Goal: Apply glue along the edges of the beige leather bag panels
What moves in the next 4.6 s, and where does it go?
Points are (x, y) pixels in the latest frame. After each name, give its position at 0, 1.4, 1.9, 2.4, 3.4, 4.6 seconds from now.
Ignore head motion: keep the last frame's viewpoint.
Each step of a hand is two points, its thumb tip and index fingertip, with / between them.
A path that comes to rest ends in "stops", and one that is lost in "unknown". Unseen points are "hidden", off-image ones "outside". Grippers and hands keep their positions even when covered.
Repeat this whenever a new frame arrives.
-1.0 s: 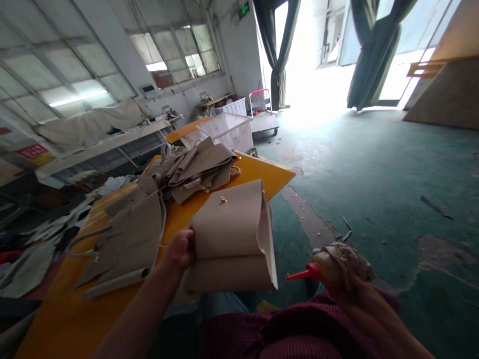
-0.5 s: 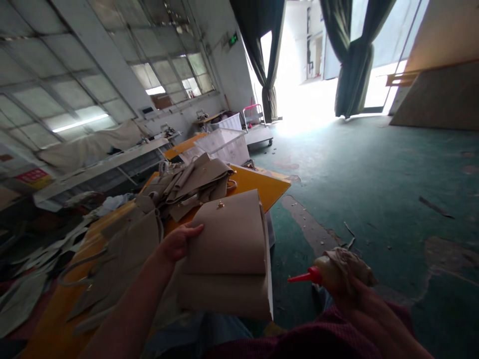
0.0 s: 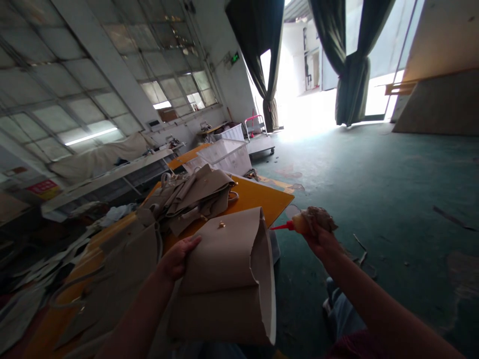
glue bottle with red nozzle: (308, 222) (354, 251) (334, 243) (320, 249) (323, 268) (331, 266)
beige leather bag panel: (225, 277) (227, 196) (241, 237) stops
left hand: (208, 239)/(206, 240) (183, 155)/(186, 160) (212, 232)/(213, 228) (211, 241)/(213, 240) stops
right hand: (307, 213)/(311, 211) (359, 245)/(355, 239) (337, 237)/(334, 232) (318, 244)/(326, 239) (319, 260)/(328, 255) (324, 270)/(330, 257)

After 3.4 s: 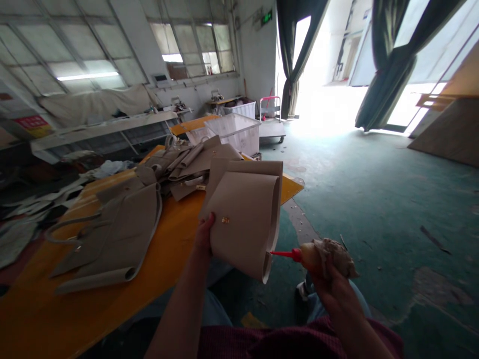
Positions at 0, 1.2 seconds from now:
glue bottle with red nozzle: (320, 257) (331, 257)
right hand: (319, 250)/(326, 247) (325, 259)/(331, 249)

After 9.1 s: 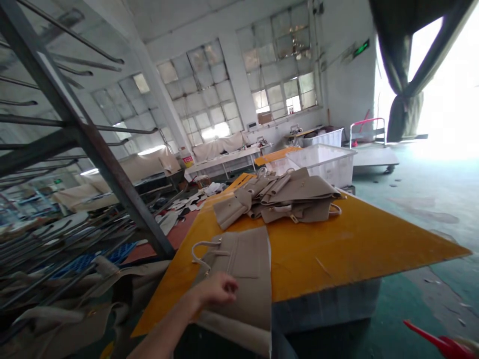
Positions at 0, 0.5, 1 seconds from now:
beige leather bag panel: (241, 281) (242, 285) (285, 261)
left hand: (229, 297)/(234, 289) (235, 250)/(232, 263) (281, 213)/(266, 221)

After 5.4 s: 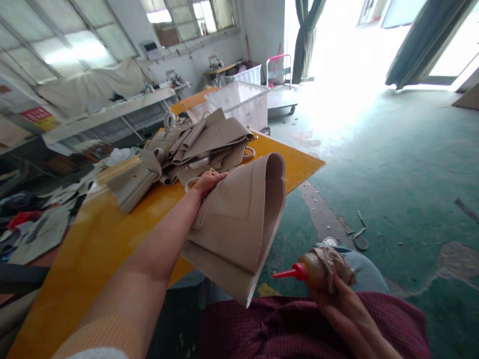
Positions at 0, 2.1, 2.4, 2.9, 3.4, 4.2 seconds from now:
glue bottle with red nozzle: (322, 269) (348, 241) (350, 245) (353, 243) (357, 248) (358, 260)
right hand: (327, 260)/(319, 261) (347, 238)/(354, 228) (347, 236)/(352, 232) (357, 231)/(356, 226) (355, 247)/(365, 232) (358, 256)/(364, 248)

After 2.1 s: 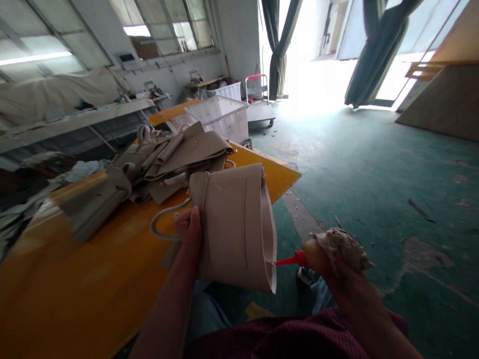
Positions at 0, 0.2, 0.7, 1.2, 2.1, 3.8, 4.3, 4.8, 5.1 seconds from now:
glue bottle with red nozzle: (328, 254) (330, 259) (332, 256) (336, 262) (339, 274) (273, 307) (315, 263) (334, 244) (311, 217)
beige leather bag panel: (234, 227) (233, 228) (233, 228) (233, 225) (232, 226) (190, 242) (209, 250) (204, 265) (207, 289)
left hand: (196, 205)/(190, 226) (197, 205)/(191, 226) (197, 207)/(192, 225) (198, 207)/(193, 226) (200, 204)/(194, 224) (79, 245)/(84, 258) (190, 229)/(187, 240) (161, 248)/(160, 243) (159, 273)/(162, 254)
right hand: (326, 252)/(332, 239) (326, 249)/(331, 244) (334, 245)/(334, 238) (334, 262)/(342, 244) (338, 270)/(342, 260) (306, 307)/(278, 264) unknown

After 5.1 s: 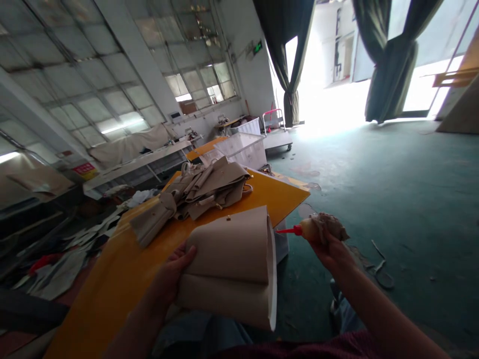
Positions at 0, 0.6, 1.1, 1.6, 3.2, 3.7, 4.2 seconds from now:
glue bottle with red nozzle: (317, 228) (308, 226) (313, 242) (319, 263) hidden (344, 273) (361, 258)
beige leather bag panel: (228, 267) (227, 270) (227, 268) (228, 271) (232, 269) (233, 246) (254, 196)
left hand: (202, 248)/(201, 244) (197, 250)/(197, 245) (196, 253)/(196, 248) (197, 259)/(198, 252) (208, 230)/(208, 229) (210, 190)/(211, 195) (215, 176)/(218, 180)
right hand: (319, 221)/(321, 218) (309, 220)/(315, 215) (313, 237)/(319, 235) (318, 258)/(322, 249) unknown

